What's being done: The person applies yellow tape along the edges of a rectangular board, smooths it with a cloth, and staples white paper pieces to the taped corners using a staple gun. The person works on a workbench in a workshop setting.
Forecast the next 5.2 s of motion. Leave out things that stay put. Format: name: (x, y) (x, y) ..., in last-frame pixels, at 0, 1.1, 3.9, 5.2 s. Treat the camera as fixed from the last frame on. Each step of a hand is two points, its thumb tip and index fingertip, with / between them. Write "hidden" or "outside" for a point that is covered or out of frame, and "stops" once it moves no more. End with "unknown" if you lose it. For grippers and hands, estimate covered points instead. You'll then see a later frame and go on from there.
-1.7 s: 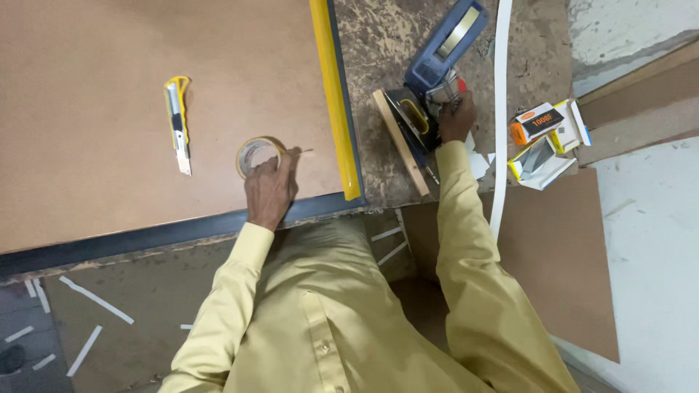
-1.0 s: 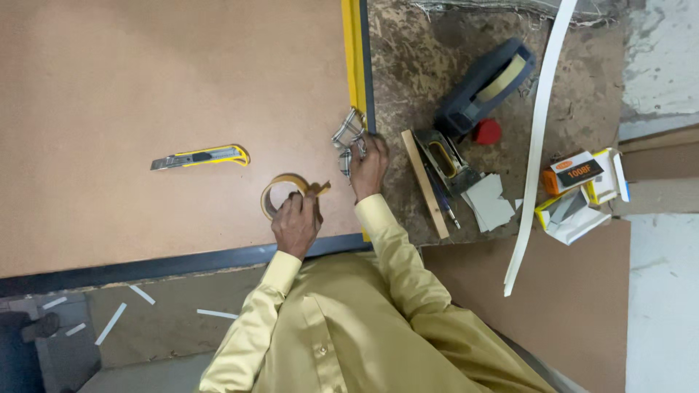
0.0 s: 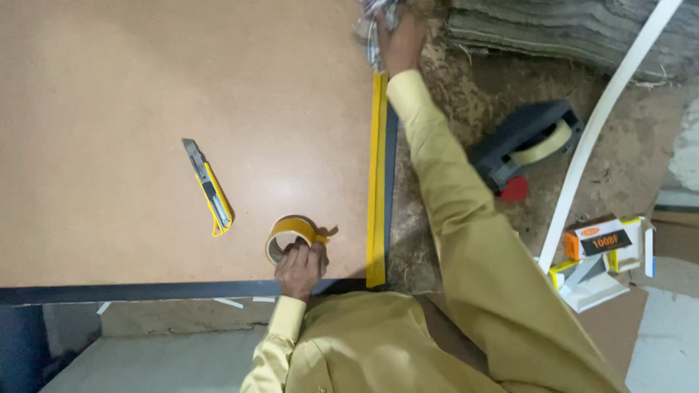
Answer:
yellow tape roll: (292, 240) (289, 243) (244, 290) (105, 336)
plaid cloth: (375, 28) (365, 268) hidden outside
left hand: (319, 244)/(317, 241) (318, 251)/(312, 254) (251, 293)/(248, 285) (121, 339)/(115, 319)
right hand: outside (361, 274)/(378, 269) unknown

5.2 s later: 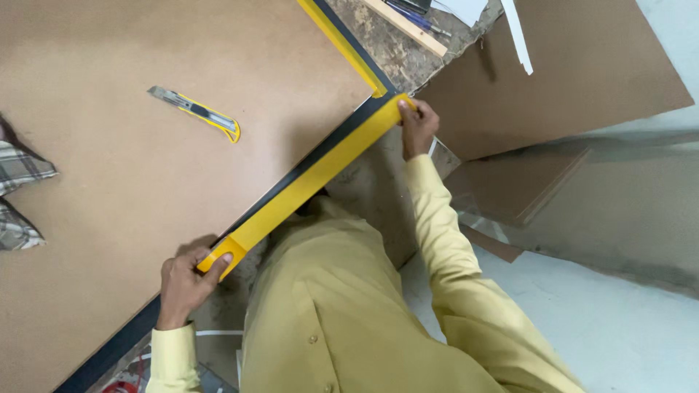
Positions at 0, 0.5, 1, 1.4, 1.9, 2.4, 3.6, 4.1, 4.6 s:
yellow tape roll: (221, 260) (231, 244) (228, 239) (233, 227) (231, 242) (223, 249) outside outside outside
left hand: (233, 251)/(218, 247) (237, 236)/(221, 218) (237, 231)/(218, 215) (240, 217)/(238, 220) (238, 218)/(241, 229) (241, 216)/(243, 214) outside outside outside
right hand: (401, 97)/(401, 96) (380, 84)/(381, 88) (378, 88)/(382, 92) (380, 88)/(387, 90) (377, 87)/(400, 79) (295, 219)/(290, 179) (291, 200)/(297, 165) unknown

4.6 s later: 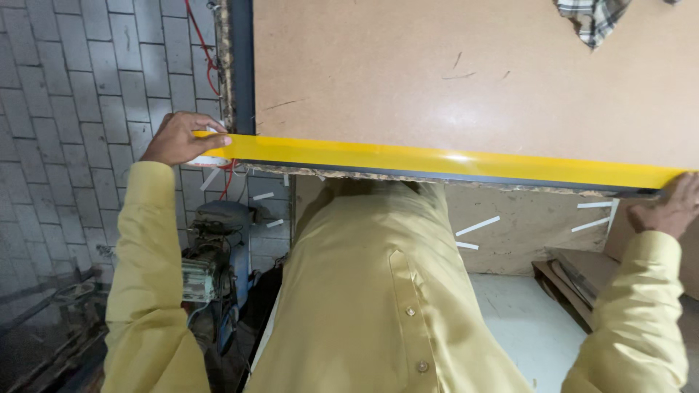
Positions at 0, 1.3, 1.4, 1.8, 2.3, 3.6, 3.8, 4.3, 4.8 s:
yellow tape roll: (209, 147) (204, 147) (200, 144) hidden hidden (255, 147) (254, 146) (333, 66) (407, 51)
yellow utility knife: outside outside outside outside outside (281, 194) (277, 193) (434, 49) outside
plaid cloth: (592, 17) (592, 17) (592, 17) (592, 17) (592, 17) (592, 17) (592, 17) (592, 17) outside
left hand: (227, 142)/(221, 133) (237, 134)/(234, 124) (234, 135)/(231, 125) (234, 145)/(223, 152) (203, 141)/(193, 147) (264, 140)/(261, 137) (264, 142)/(262, 136) (345, 102)/(352, 96) (426, 89)/(429, 46)
right hand: (639, 208)/(694, 163) (360, 188)/(371, 135) (409, 192)/(432, 140) (684, 172)/outside outside (273, 178)/(278, 150) (269, 171)/(274, 147) (419, 44)/(460, 1) outside

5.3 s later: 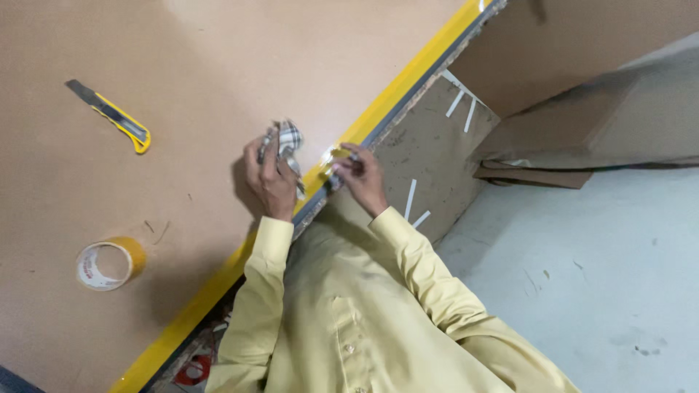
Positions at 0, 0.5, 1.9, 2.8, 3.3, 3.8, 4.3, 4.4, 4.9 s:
plaid cloth: (286, 151) (328, 131) (337, 134) (141, 352) outside outside (223, 295) (262, 241) (343, 149)
left hand: (279, 153)/(275, 132) (345, 136)/(344, 122) (355, 144)/(354, 134) (169, 347)/(164, 337) outside (143, 391)/(134, 378) (258, 277)/(248, 260) (312, 238)/(300, 218) (365, 173)/(344, 108)
right hand: (334, 165)/(339, 141) (400, 82)/(415, 52) (398, 106)/(400, 72) (291, 232)/(272, 197) (293, 227)/(275, 191) (293, 226)/(275, 192) (298, 251)/(278, 215) (306, 251)/(289, 221) (357, 182)/(349, 146)

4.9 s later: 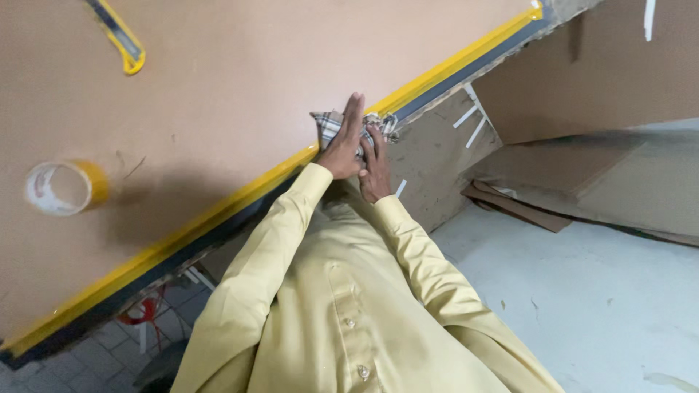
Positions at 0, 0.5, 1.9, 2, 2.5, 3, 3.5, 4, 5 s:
yellow tape roll: (67, 187) (67, 187) (67, 187) (67, 187) (87, 168) outside (2, 293) outside outside
plaid cloth: (352, 130) (464, 61) (343, 27) (271, 69) (169, 114) (150, 127) stops
left hand: (366, 161)/(365, 87) (349, 110)/(358, 83) (258, 162)/(236, 144) (215, 181)/(186, 160) (124, 188)/(115, 177) (90, 248)/(72, 251) (95, 269)/(70, 283) (65, 274)/(27, 293) (109, 274)/(41, 285)
right hand: (357, 167)/(358, 129) (469, 53)/(484, 40) (368, 34)/(348, 12) (300, 76)/(274, 61) (182, 131)/(147, 82) (111, 222)/(84, 191) (124, 239)/(100, 210) (137, 229)/(121, 198) (55, 276)/(46, 273)

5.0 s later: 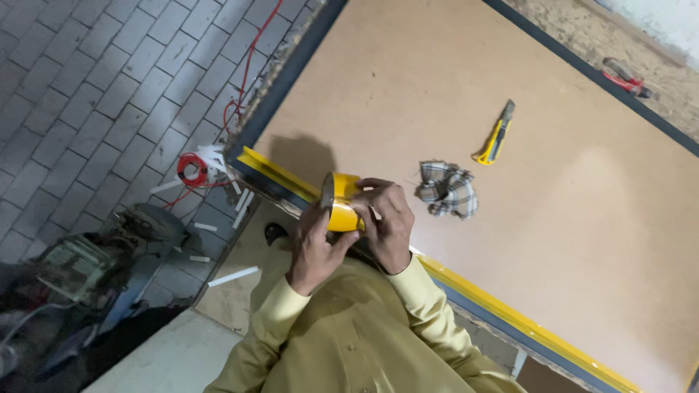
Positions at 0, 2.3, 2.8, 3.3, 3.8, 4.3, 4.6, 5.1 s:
yellow tape roll: (343, 202) (207, 198) (221, 204) (215, 190) (237, 187) (239, 177) stops
yellow utility knife: (497, 133) (497, 133) (497, 133) (497, 133) (503, 116) (340, 132) (271, 165) (274, 171)
left hand: (361, 228)/(335, 188) (226, 222)/(212, 232) (246, 224)/(231, 232) (239, 204)/(227, 198) (251, 200)/(245, 185) (262, 185)/(255, 176) (264, 180)/(259, 175) (265, 180)/(259, 172)

